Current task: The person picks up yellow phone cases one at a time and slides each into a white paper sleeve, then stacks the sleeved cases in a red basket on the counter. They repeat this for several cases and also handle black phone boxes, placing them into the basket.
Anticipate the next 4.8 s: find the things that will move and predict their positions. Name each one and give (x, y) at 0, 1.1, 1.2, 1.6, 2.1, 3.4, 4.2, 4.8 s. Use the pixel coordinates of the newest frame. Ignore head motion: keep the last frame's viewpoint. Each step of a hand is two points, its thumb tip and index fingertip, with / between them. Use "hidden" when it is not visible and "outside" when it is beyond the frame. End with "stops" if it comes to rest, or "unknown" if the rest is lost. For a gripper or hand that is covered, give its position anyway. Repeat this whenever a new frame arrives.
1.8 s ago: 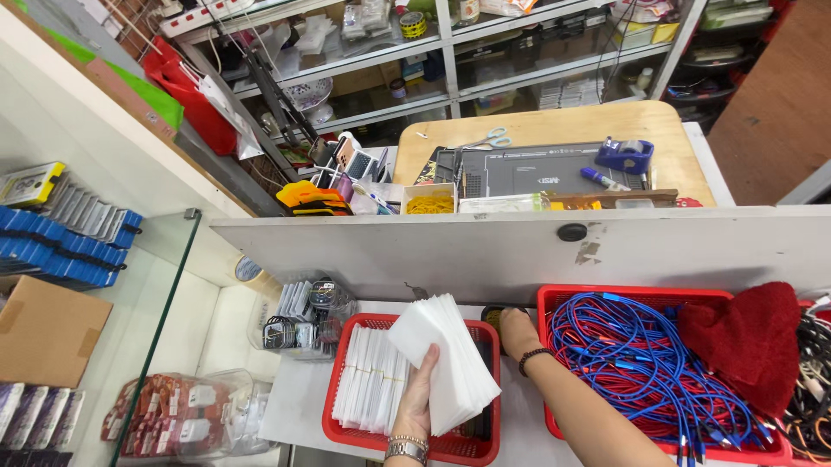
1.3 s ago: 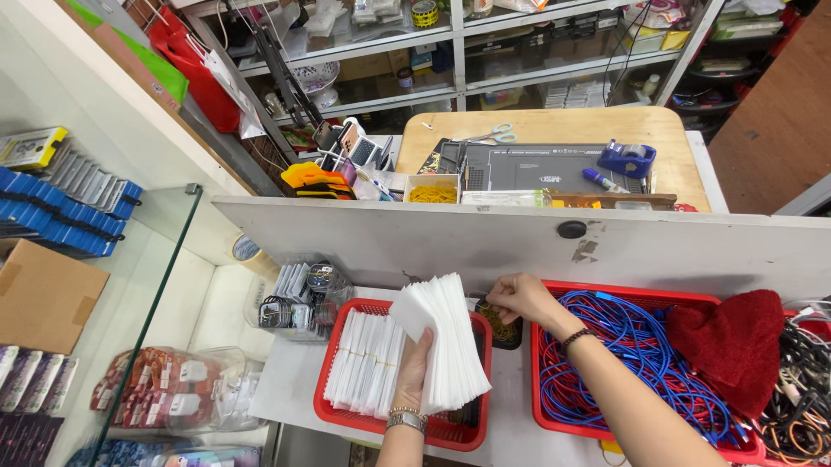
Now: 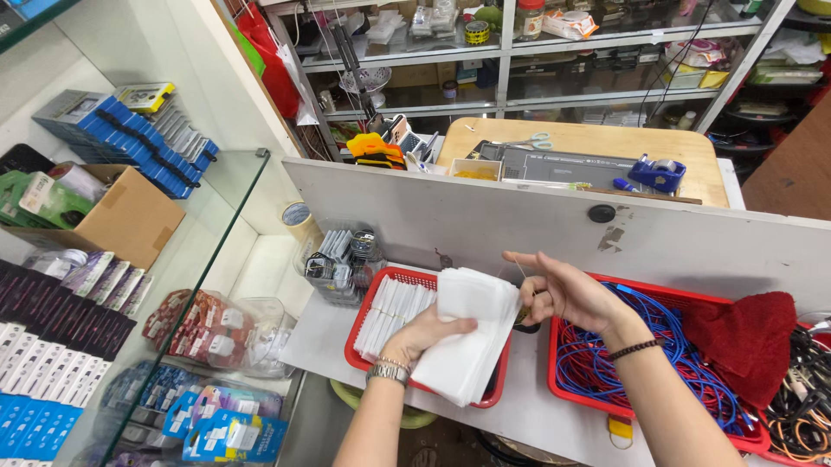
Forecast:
bundle of white paper sleeves: (469, 335) (364, 312) (352, 318) (320, 336) (310, 359) stops
thin rubber band: (522, 274) (364, 289) (349, 306) (317, 326) (310, 353) stops
stack of sleeved screen protectors: hidden hidden hidden hidden (408, 335) (438, 320) (447, 331) (459, 288)
left hand: (479, 324)/(478, 302) (315, 308)/(332, 303) (290, 308)/(309, 311) (296, 314)/(300, 319) (335, 303)/(310, 276) (434, 274)/(460, 294) (466, 319)/(469, 305) (441, 282)/(436, 273)
right hand: (541, 256)/(507, 254) (345, 297)/(353, 300) (330, 298)/(341, 303) (348, 285)/(352, 281) (394, 329)/(428, 320) (459, 349)/(467, 348) (529, 276)/(533, 270) (465, 312)/(479, 283)

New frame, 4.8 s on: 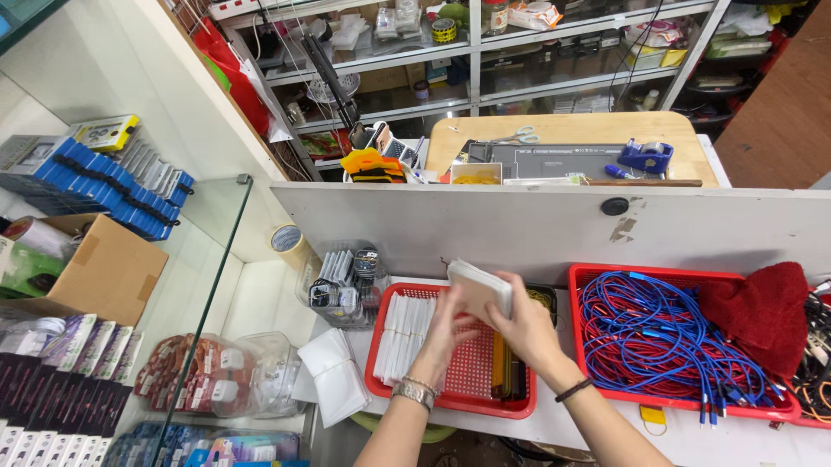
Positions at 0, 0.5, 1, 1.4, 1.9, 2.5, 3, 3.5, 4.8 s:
stack of sleeved screen protectors: (480, 292) (370, 332) (372, 341) (392, 355) stops
yellow screen protector: hidden hidden hidden (379, 321) (399, 310) (511, 342) (648, 286) (641, 323) (645, 336)
white paper sleeve: hidden hidden hidden (374, 322) (396, 311) (510, 351) (540, 338) (488, 360) (472, 391)
yellow screen protector: hidden hidden hidden hidden hidden (396, 345) (396, 345) (396, 345) (503, 303)
white paper sleeve: hidden hidden hidden hidden hidden (396, 345) (396, 345) (396, 345) (512, 328)
left hand: (465, 289)/(451, 278) (387, 327)/(368, 298) (376, 330)/(357, 316) (380, 303)/(369, 309) (393, 286)/(398, 281) (522, 328)/(523, 321) (527, 331)/(525, 329) (479, 351)/(463, 340) (506, 300)/(513, 299)
right hand: (487, 313)/(495, 284) (382, 350)/(402, 322) (379, 346)/(404, 333) (395, 335)/(409, 323) (412, 341)/(408, 335) (542, 300)/(537, 302) (686, 243)/(685, 241) (626, 296)/(648, 263) (516, 314)/(515, 312)

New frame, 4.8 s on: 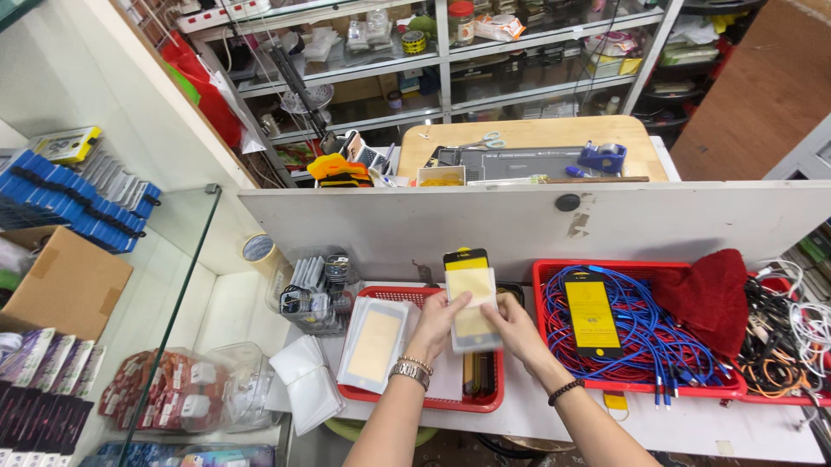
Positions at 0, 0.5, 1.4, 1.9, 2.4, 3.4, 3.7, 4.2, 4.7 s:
yellow screen protector: (470, 293) (596, 305) (589, 312) (589, 312) hidden hidden hidden hidden hidden
white paper sleeve: (474, 311) (470, 360) (428, 370) (428, 370) hidden hidden hidden hidden hidden
yellow screen protector: (375, 342) (375, 342) (400, 323) (451, 306) (590, 306) (593, 311) (593, 311) hidden hidden
white paper sleeve: (375, 342) (375, 342) (400, 323) (447, 324) (440, 345) (433, 379) (433, 379) hidden hidden
yellow screen protector: hidden hidden hidden (367, 345) (367, 345) (412, 310) (448, 296) (598, 305) (586, 308)
white paper sleeve: hidden hidden hidden (367, 345) (367, 345) (412, 310) (450, 314) (435, 342) (441, 352)
left hand: (471, 289)/(478, 289) (470, 328)/(459, 317) (398, 295)/(397, 290) (453, 303)/(456, 300) (440, 316)/(432, 308) (402, 281)/(408, 282) (451, 299)/(456, 297) (436, 318)/(409, 303) (377, 329)/(335, 321)
right hand: (482, 302)/(481, 301) (589, 269)/(607, 250) (473, 298)/(479, 279) (472, 294)/(467, 291) (577, 287)/(600, 253) (428, 336)/(422, 325) (466, 296)/(466, 291) (588, 270)/(608, 245) (561, 270)/(581, 240)

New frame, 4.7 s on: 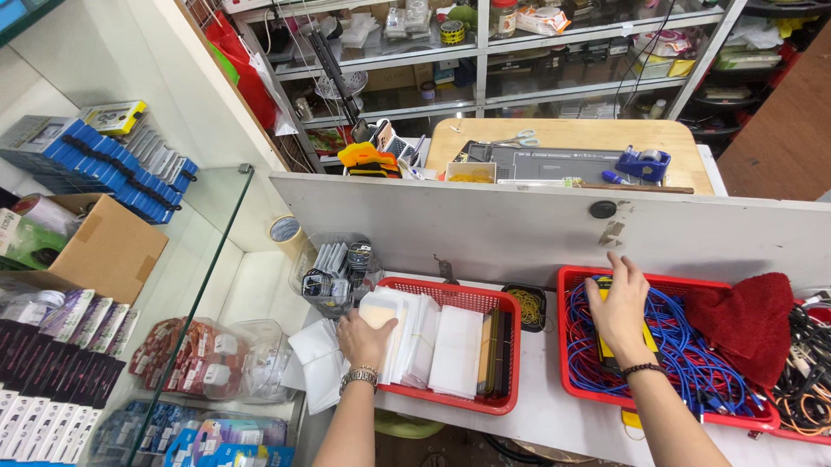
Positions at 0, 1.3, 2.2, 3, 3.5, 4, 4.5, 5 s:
yellow screen protector: (610, 322) (579, 334) stops
yellow screen protector: (375, 324) (620, 325) (620, 328) hidden hidden hidden hidden hidden
white paper sleeve: (375, 324) (456, 361) (456, 361) hidden hidden hidden hidden hidden
yellow screen protector: hidden (379, 335) (461, 295) (627, 322) stops
white paper sleeve: hidden (379, 335) (461, 312) (469, 347) (462, 342) (424, 353) stops
yellow screen protector: hidden hidden (386, 332) (386, 332) (386, 332) (380, 321) (395, 308) (464, 319)
white paper sleeve: hidden hidden (386, 332) (386, 332) (386, 332) (379, 320) (389, 307) (454, 327)
left hand: (396, 321)/(356, 309) (444, 322)/(421, 295) (463, 292)/(467, 291) (459, 326)/(454, 307) (470, 375)/(460, 323) (395, 309)/(369, 294) (385, 291)/(380, 291) (469, 309)/(474, 310)
right hand: (588, 281)/(612, 251) (605, 300)/(640, 271) (467, 313)/(467, 307) (613, 301)/(644, 269) (547, 298)/(551, 287) (456, 324)/(455, 315) (406, 326)/(411, 315) (487, 293)/(487, 288)

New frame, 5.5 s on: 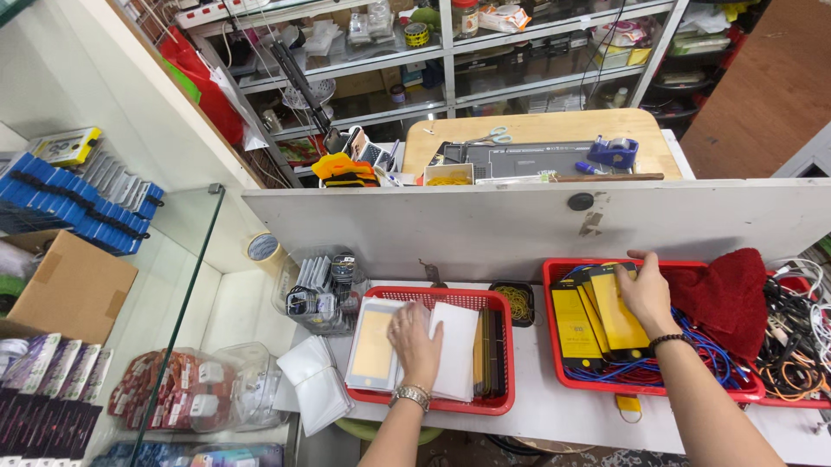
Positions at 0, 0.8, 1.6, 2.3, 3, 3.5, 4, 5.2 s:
yellow screen protector: (618, 311) (594, 324) (594, 324) hidden hidden hidden hidden hidden
white paper sleeve: (453, 350) (438, 372) (438, 372) hidden hidden hidden hidden hidden
yellow screen protector: (373, 344) (370, 347) (454, 298) (599, 313) (603, 321) (603, 321) hidden hidden
white paper sleeve: (373, 344) (370, 347) (454, 318) (447, 371) (447, 371) (447, 371) hidden hidden
yellow screen protector: hidden hidden (369, 348) (381, 334) (421, 298) (491, 281) (598, 316) (604, 315)
white paper sleeve: hidden hidden (369, 348) (382, 334) (419, 298) (474, 330) (437, 374) (437, 374)
yellow screen protector: hidden hidden hidden hidden (363, 350) (363, 350) (367, 349) (383, 316)
white paper sleeve: hidden hidden hidden hidden (363, 350) (363, 350) (366, 350) (375, 318)
left hand: (444, 323)/(418, 298) (381, 330)/(356, 334) (461, 301)/(465, 302) (407, 319)/(366, 301) (409, 270)/(411, 263) (482, 318)/(486, 315) (414, 326)/(383, 302) (371, 290)/(375, 285)
right hand: (609, 260)/(633, 244) (497, 303)/(504, 280) (473, 304)/(478, 292) (592, 293)/(623, 262) (443, 332)/(438, 327) (512, 251)/(504, 248) (597, 298)/(620, 268) (406, 348)/(406, 339)

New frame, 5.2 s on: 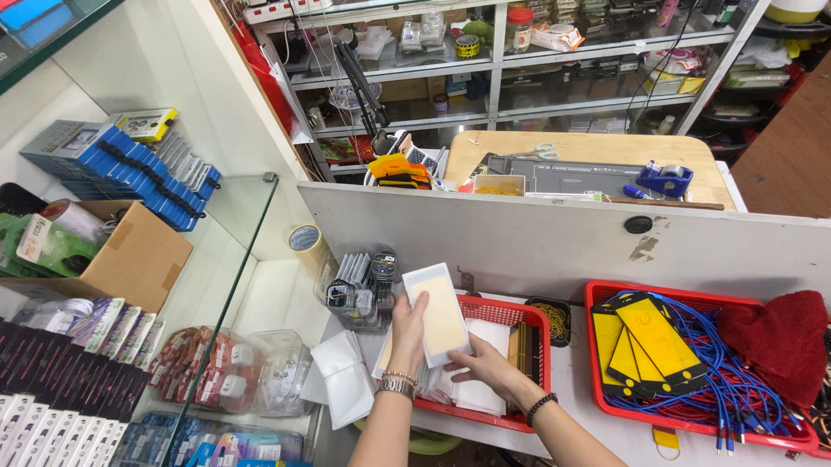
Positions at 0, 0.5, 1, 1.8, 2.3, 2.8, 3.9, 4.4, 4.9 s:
yellow screen protector: (436, 314) (519, 332) (677, 343) (679, 346) (679, 346) hidden hidden hidden hidden
white paper sleeve: (436, 314) (522, 343) (513, 390) (513, 390) (513, 390) hidden hidden hidden hidden
yellow screen protector: hidden (409, 347) (420, 345) (471, 324) (532, 326) (683, 341) (626, 336) (738, 322) (713, 299)
white paper sleeve: hidden (409, 347) (415, 345) (466, 322) (512, 358) (483, 370) stops
left hand: (423, 287)/(425, 283) (520, 319)/(523, 318) (466, 329)/(446, 310) (465, 296)/(465, 293) (525, 343)/(525, 340) (604, 337)/(586, 318) (618, 332)/(595, 322) (754, 335)/(687, 278) (699, 276)/(632, 259)
right hand: (452, 349)/(450, 341) (546, 300)/(536, 301) (651, 300)/(677, 275) (485, 363)/(479, 355) (547, 296)/(537, 288) (669, 302)/(682, 283) (631, 348)/(630, 334) (711, 334)/(731, 307) (679, 337)/(741, 300)

